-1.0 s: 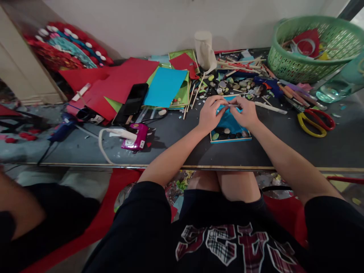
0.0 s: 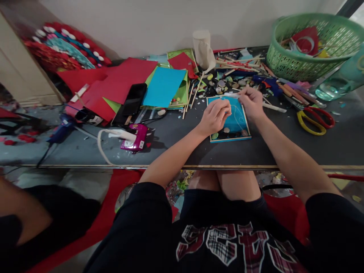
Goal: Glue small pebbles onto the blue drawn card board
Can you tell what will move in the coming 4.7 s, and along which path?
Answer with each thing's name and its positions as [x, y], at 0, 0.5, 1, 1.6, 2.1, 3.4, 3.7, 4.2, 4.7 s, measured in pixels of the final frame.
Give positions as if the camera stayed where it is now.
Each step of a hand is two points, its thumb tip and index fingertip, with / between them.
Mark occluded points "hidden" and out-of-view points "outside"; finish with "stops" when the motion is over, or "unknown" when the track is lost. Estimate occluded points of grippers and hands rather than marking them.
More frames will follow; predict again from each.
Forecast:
white tape roll: hidden [284, 76] [277, 82] stops
small greenish pebble: hidden hidden hidden hidden [229, 86] [227, 103] stops
left hand: [227, 113]/[229, 112] [208, 95]/[209, 91] [210, 96]/[209, 93] [209, 95]/[210, 90] [214, 97]/[211, 82] [226, 102]/[225, 92] [227, 102]/[220, 94] [229, 105]/[221, 100] [228, 102]/[218, 101]
right hand: [236, 93]/[236, 98] [273, 83]/[268, 81] [242, 92]/[239, 90] [222, 90]/[228, 92] [221, 90]/[225, 85] [222, 106]/[227, 99] [227, 104]/[224, 102] [227, 105]/[227, 106] [243, 89]/[242, 91]

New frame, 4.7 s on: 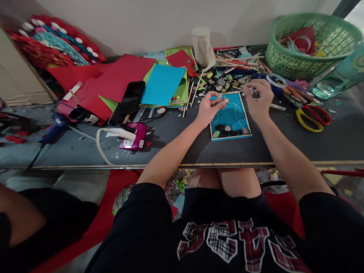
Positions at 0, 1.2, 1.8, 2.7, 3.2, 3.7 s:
left hand: [228, 100]/[218, 99] [226, 103]/[220, 99] [226, 102]/[219, 101] [223, 104]/[223, 98] stops
right hand: [243, 87]/[242, 89] [224, 106]/[223, 103] [225, 104]/[227, 104] [227, 103]/[224, 104] [229, 107]/[226, 107] [228, 104]/[225, 104]

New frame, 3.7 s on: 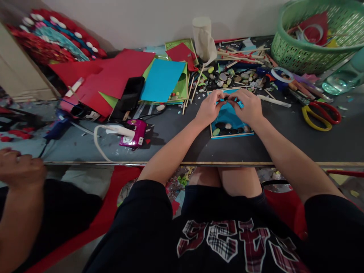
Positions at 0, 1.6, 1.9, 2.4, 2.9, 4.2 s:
left hand: [224, 101]/[224, 99] [227, 98]/[221, 93] [228, 98]/[220, 96] [230, 98]/[221, 95] [228, 93]/[217, 93] [230, 94]/[215, 96]

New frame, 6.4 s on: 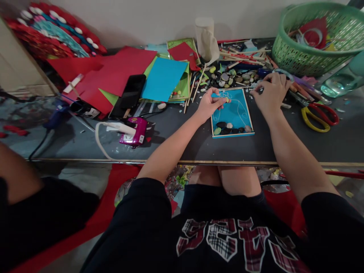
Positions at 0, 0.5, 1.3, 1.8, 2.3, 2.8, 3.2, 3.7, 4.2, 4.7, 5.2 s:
left hand: [227, 96]/[219, 94] [229, 99]/[219, 95] [230, 98]/[220, 94] [229, 99]/[219, 95] [230, 98]/[219, 94] [228, 98]/[218, 94] [230, 98]/[219, 95] [229, 98]/[221, 94] [232, 104]/[227, 96] [232, 107]/[228, 98] [232, 104]/[229, 98]
right hand: [252, 88]/[254, 92] [257, 88]/[255, 90] [254, 93]/[251, 90] [248, 91]/[244, 94] [247, 94]/[244, 96] [247, 95]/[244, 93] [247, 96]/[246, 98] [250, 93]/[250, 86] [228, 95]/[228, 93] [228, 96]/[230, 98] [228, 98]/[229, 100]

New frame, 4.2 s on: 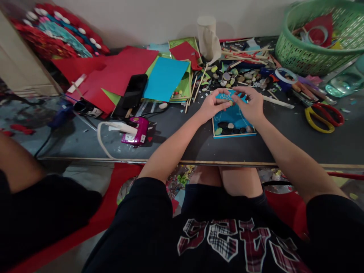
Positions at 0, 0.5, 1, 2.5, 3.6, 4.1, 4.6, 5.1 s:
right hand: [230, 95]/[230, 92] [230, 96]/[231, 98] [230, 98]/[230, 100] [229, 98]/[231, 101] [227, 103]/[233, 97] [229, 104]/[233, 100] stops

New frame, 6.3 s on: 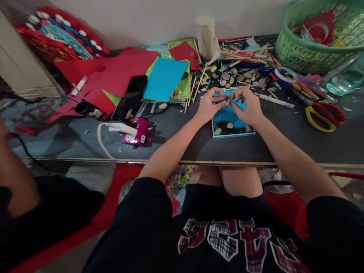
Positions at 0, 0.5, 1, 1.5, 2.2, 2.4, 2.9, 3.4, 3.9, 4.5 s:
small greenish pebble: [229, 101] [229, 101] [228, 100] [228, 98] [236, 121] [235, 126] stops
left hand: [230, 103]/[223, 97] [231, 104]/[223, 98] [230, 101]/[221, 97] [229, 100]/[226, 93] [231, 108]/[235, 95] [230, 105]/[234, 97] [227, 104]/[230, 102] [224, 108]/[230, 107] [227, 115]/[228, 116] [227, 113]/[226, 116]
right hand: [226, 105]/[233, 102] [227, 104]/[231, 102] [228, 104]/[231, 103] [249, 90]/[245, 87] [234, 123]/[233, 118] [233, 130]/[234, 125] [236, 127]/[234, 126] [234, 127]/[233, 126] [235, 110]/[237, 108] [236, 102]/[237, 105]

